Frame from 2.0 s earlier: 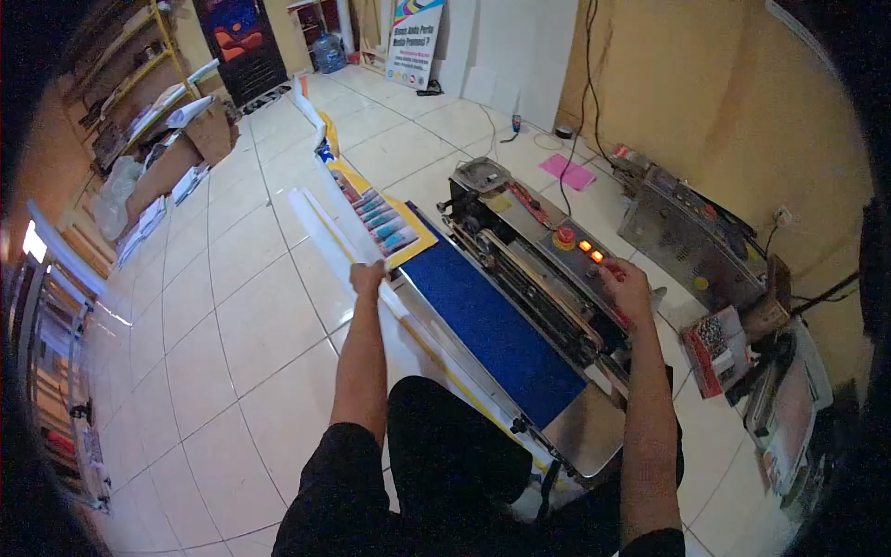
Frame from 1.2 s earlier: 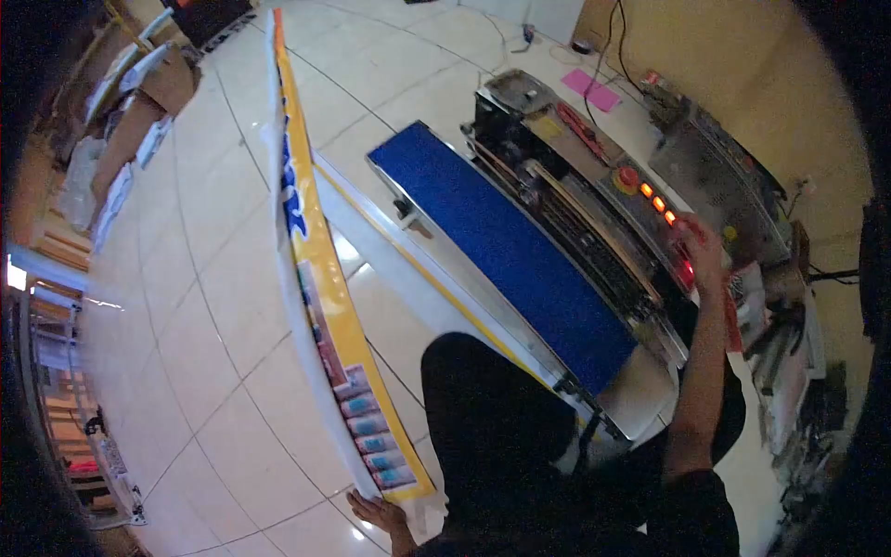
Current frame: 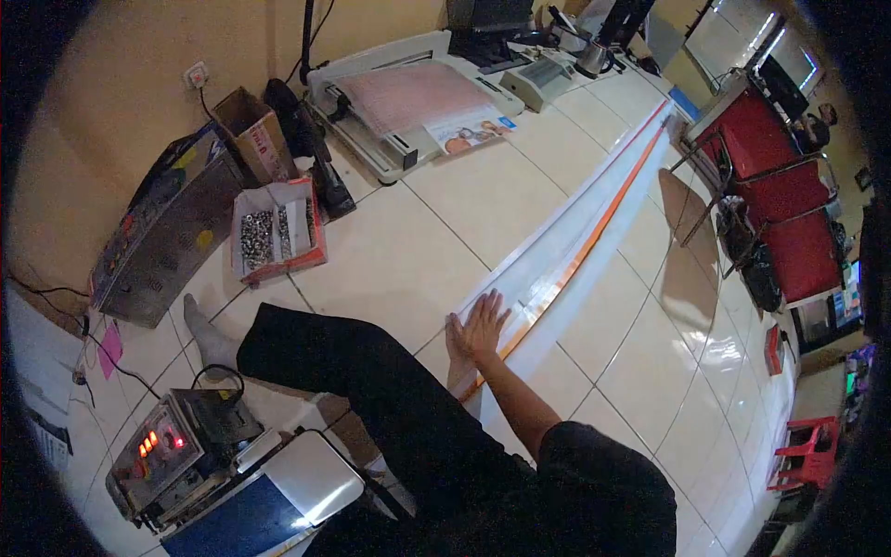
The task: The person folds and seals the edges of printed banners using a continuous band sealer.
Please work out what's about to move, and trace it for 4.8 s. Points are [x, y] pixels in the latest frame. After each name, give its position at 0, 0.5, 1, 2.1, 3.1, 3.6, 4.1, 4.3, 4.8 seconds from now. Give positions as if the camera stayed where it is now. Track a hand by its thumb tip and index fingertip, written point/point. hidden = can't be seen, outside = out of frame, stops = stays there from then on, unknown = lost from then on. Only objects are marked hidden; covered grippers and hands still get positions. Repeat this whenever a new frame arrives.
white banner with red border and blue letters: [560, 231] [560, 231] [552, 241] [515, 258] [513, 238] [521, 288] [450, 365] [442, 369] [426, 403]
left hand: [318, 534]/[291, 539] [364, 488]/[339, 478] [432, 419]/[433, 405] [440, 335]/[446, 312] [420, 337]/[384, 326] [397, 421]/[391, 413] [304, 510]/[296, 499] [273, 483]/[269, 477] [280, 512]/[270, 500]
right hand: [453, 316]/[479, 293] [475, 292]/[495, 282] [458, 321]/[475, 298] [549, 233]/[563, 233] [459, 328]/[462, 314] [471, 395]/[465, 401] [349, 419]/[330, 410] [323, 425]/[320, 419] [294, 505]/[276, 490]

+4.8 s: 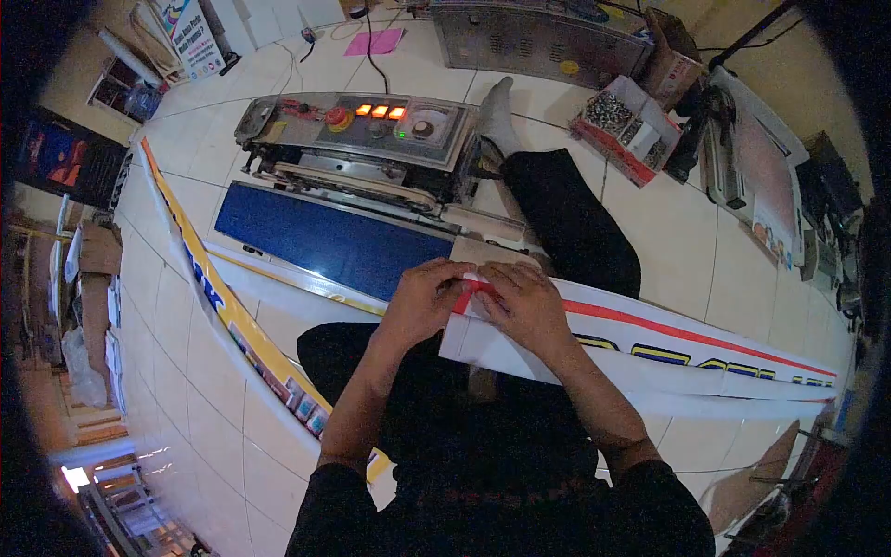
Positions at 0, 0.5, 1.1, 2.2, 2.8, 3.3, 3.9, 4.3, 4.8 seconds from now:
white banner with red border and blue letters: [620, 348] [615, 358] [625, 345] [622, 310] [616, 305] [592, 295] [582, 287] stops
left hand: [467, 285]/[471, 268] [467, 284]/[470, 271] [477, 269]/[475, 268] [480, 222]/[477, 221] [452, 231]/[443, 226] [414, 215]/[407, 217] [396, 211]/[381, 217] [383, 208]/[373, 212] [366, 205]/[352, 215]
right hand: [484, 295]/[487, 269] [482, 291]/[483, 278] [572, 303]/[573, 294] [626, 282]/[629, 288] [614, 271]/[623, 283] [580, 252]/[591, 261] [565, 246]/[570, 254] [593, 255]/[597, 258] [622, 270]/[624, 267]

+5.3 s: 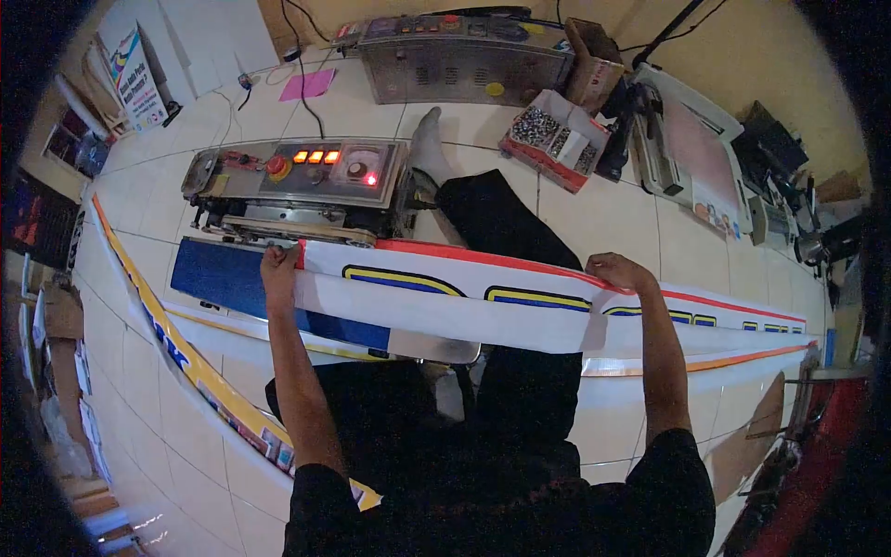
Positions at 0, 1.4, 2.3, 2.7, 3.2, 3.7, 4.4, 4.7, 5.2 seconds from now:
white banner with red border and blue letters: [522, 302] [501, 301] [495, 305] [477, 298] [497, 295] [484, 303] stops
left hand: [295, 246]/[283, 258] [489, 294]/[460, 259] [492, 292]/[459, 256] [487, 300]/[456, 266] [483, 306]/[458, 270] stops
right hand: [586, 276]/[590, 275] [588, 279]/[587, 275] [577, 276]/[576, 279] [570, 271]/[575, 276] [570, 274]/[572, 273] [569, 272]/[569, 274] stops

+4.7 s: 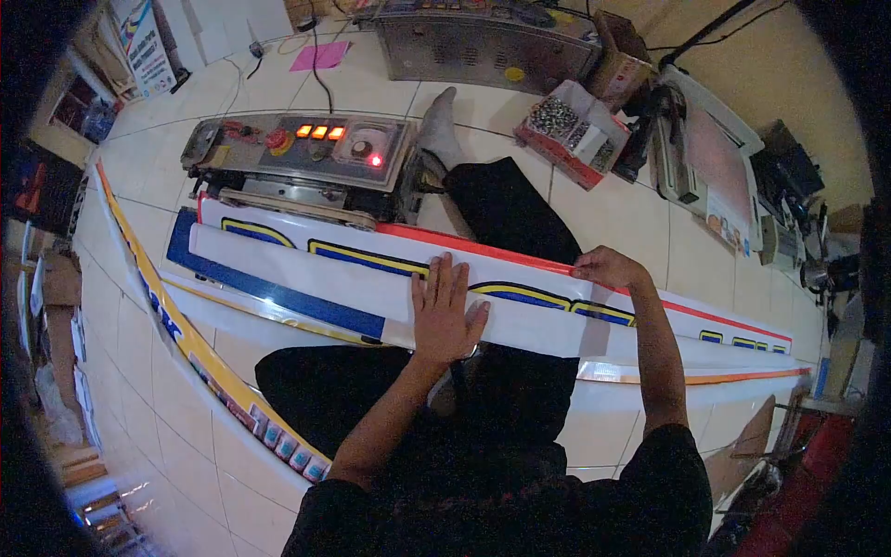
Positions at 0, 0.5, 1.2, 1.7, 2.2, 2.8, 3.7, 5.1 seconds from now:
white banner with red border and blue letters: [480, 292] [484, 293] [481, 292] [476, 293] [455, 288] [450, 286] [446, 287] [441, 285]
left hand: [484, 306]/[461, 267] [485, 305]/[464, 268] [485, 305]/[464, 270] [482, 305]/[463, 269] [510, 319]/[500, 281] [520, 350]/[520, 316] [495, 347]/[488, 311] [490, 340]/[478, 303]
right hand: [573, 274]/[573, 276] [571, 273]/[573, 281] [568, 271]/[570, 280] [601, 284]/[608, 274] [599, 286]/[600, 282] [585, 282]/[588, 283] [577, 275]/[577, 279] [576, 275]/[580, 285]

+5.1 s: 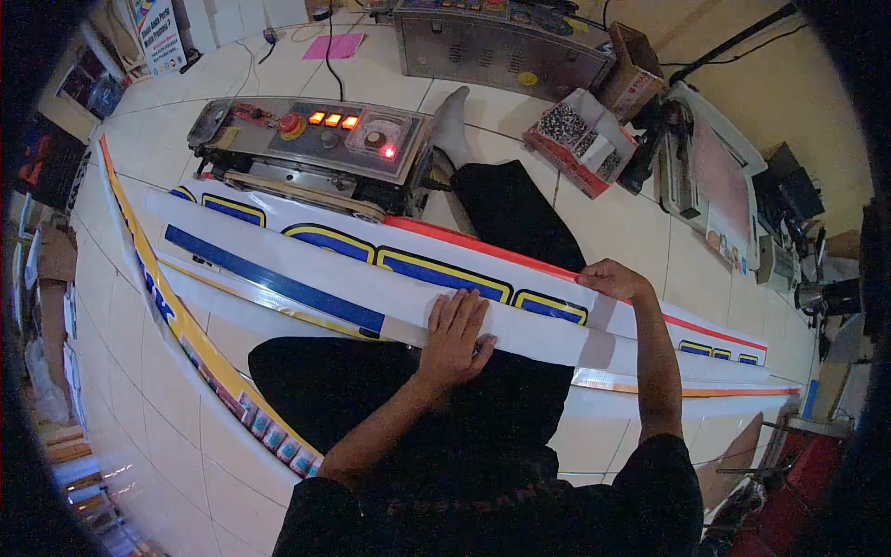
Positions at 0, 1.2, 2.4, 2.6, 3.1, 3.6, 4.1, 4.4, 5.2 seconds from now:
left hand: [492, 341]/[483, 303] [490, 336]/[478, 298] [485, 333]/[473, 297] [483, 332]/[472, 296] [542, 348]/[545, 309] [521, 352]/[523, 315] [504, 343]/[499, 305] [487, 287]/[467, 250] [488, 276]/[463, 241]
right hand: [579, 281]/[582, 291] [577, 281]/[581, 290] [609, 277]/[607, 284] [606, 288]/[609, 290] [600, 291]/[599, 290] [590, 287]/[589, 287] [587, 286]/[586, 288] [585, 292]/[587, 291] [602, 283]/[604, 289]

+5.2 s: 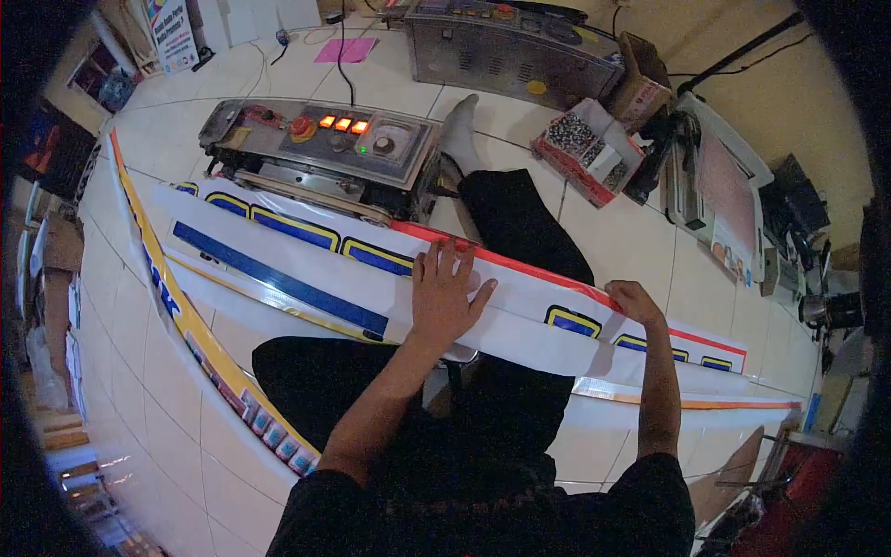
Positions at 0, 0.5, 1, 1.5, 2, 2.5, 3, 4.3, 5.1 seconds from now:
left hand: [491, 282]/[467, 247] [524, 335]/[521, 299] [499, 331]/[503, 304] [498, 330]/[504, 300] stops
right hand: [605, 292]/[607, 298] [602, 299]/[600, 298] [594, 294]/[594, 294] [591, 292]/[592, 295] [591, 296]/[593, 298] [584, 288]/[587, 296] [579, 290]/[593, 298] [581, 288]/[582, 296] [580, 287]/[581, 295]

